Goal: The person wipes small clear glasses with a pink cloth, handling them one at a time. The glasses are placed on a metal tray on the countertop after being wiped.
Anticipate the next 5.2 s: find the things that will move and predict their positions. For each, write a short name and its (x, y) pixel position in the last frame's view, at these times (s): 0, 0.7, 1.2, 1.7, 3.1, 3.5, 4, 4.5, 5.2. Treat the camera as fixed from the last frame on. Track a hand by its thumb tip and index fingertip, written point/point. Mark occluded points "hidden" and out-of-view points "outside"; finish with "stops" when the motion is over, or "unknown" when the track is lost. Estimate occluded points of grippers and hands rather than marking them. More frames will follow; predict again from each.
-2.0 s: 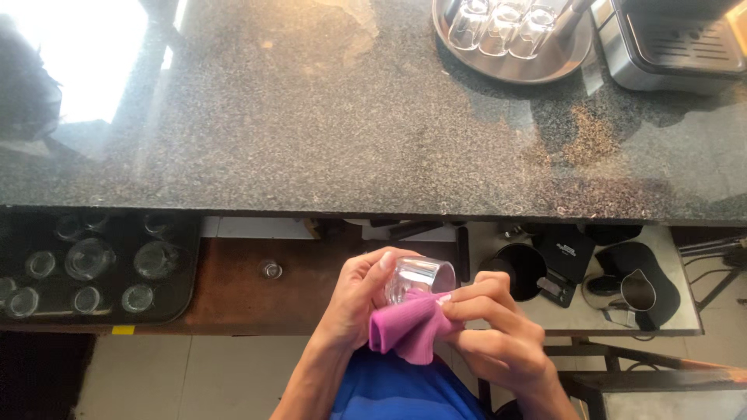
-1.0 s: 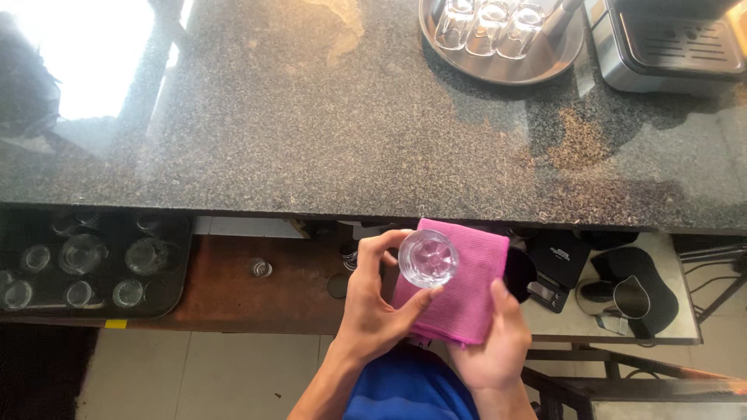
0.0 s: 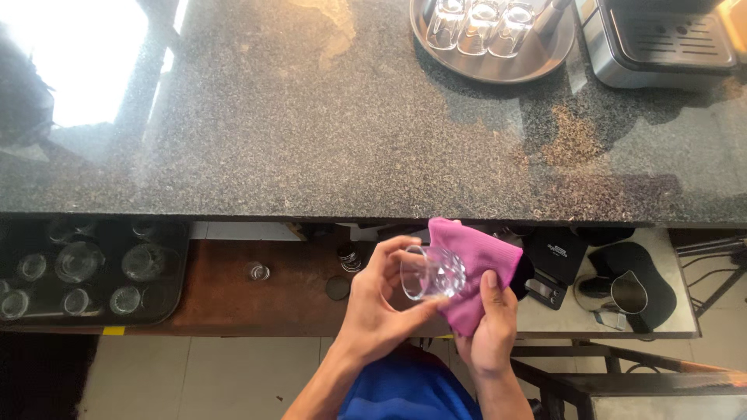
small clear glass: (433, 273) (413, 259) (417, 266) (400, 262) (310, 236) (294, 232) (290, 244) (313, 257) (363, 266)
pink cloth: (473, 273) (460, 285) (451, 267) (430, 267) (343, 262) (328, 267) (316, 272) (335, 258) (392, 268)
left hand: (441, 304)/(419, 242) (420, 272)/(412, 238) (424, 279)/(418, 241) (402, 268)/(409, 245) (328, 257)/(290, 213) (307, 256)/(280, 210) (288, 260)/(297, 219) (309, 276)/(323, 230) (362, 275)/(383, 255)
right hand: (493, 275)/(468, 258) (463, 295)/(454, 254) (456, 290)/(447, 242) (433, 287)/(429, 244) (339, 278)/(352, 233) (324, 279)/(338, 235) (314, 283)/(325, 239) (324, 285)/(348, 232) (386, 291)/(394, 248)

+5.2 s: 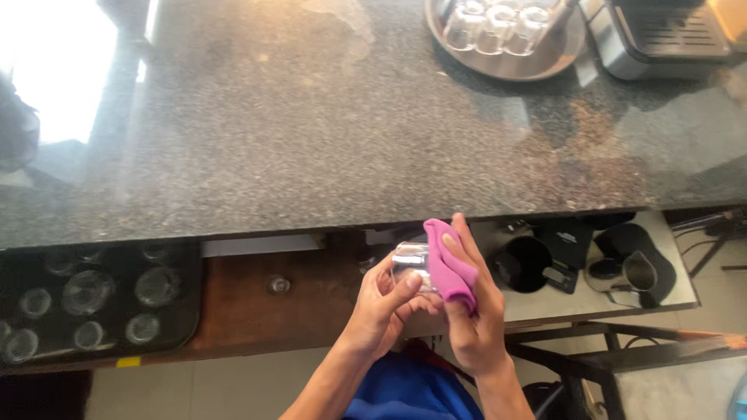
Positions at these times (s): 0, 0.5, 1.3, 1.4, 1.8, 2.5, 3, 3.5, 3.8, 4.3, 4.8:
small clear glass: (414, 267) (472, 264) (539, 252) (547, 250) (554, 244) (585, 277) (583, 269) (559, 257) (562, 272) (520, 248) (487, 234)
pink cloth: (451, 266) (513, 284) (562, 285) (574, 282) (585, 285) (627, 273) (637, 287) (592, 294) (582, 272) (537, 259) (509, 261)
left hand: (418, 276)/(430, 255) (489, 280)/(461, 236) (562, 273)/(518, 225) (570, 272)/(526, 224) (577, 266)/(532, 220) (609, 303)/(583, 242) (609, 300)/(568, 239) (585, 285)/(540, 231) (568, 303)/(556, 242) (530, 279)/(514, 216) (496, 260)/(466, 212)
right hand: (449, 290)/(448, 246) (511, 297)/(515, 257) (572, 294)/(556, 276) (584, 294)/(567, 277) (597, 294)/(578, 276) (627, 285)/(616, 244) (646, 304)/(627, 253) (597, 308)/(584, 267) (597, 271)/(561, 236) (557, 253)/(523, 228) (532, 251)/(507, 230)

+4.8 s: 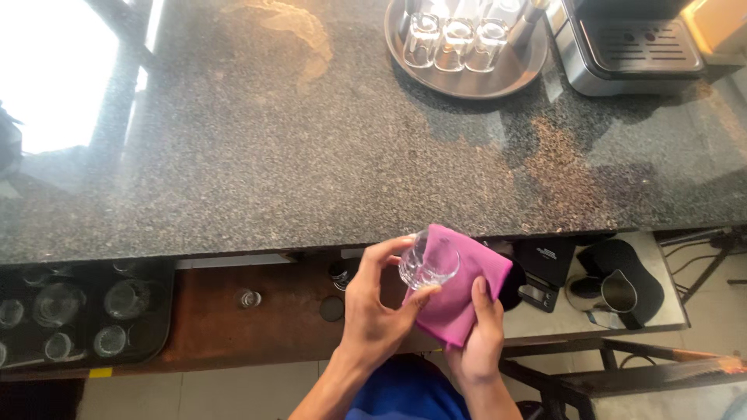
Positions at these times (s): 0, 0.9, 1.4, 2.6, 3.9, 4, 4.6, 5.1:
small clear glass: (427, 261) (416, 280) (417, 275) (363, 288) (449, 273) (466, 275) (500, 267) (471, 207)
pink cloth: (462, 286) (453, 284) (447, 281) (404, 312) (483, 291) (497, 285) (534, 232) (497, 174)
left hand: (437, 289)/(405, 239) (418, 310)/(404, 248) (402, 307)/(393, 256) (360, 321)/(349, 261) (450, 305)/(432, 241) (464, 308)/(449, 245) (492, 294)/(488, 245) (471, 224)/(449, 177)
right hand: (483, 277)/(464, 253) (470, 283)/(449, 246) (464, 280)/(452, 237) (420, 313)/(412, 270) (500, 285)/(478, 248) (514, 278)/(484, 243) (562, 224)/(531, 200) (472, 217)/(473, 168)

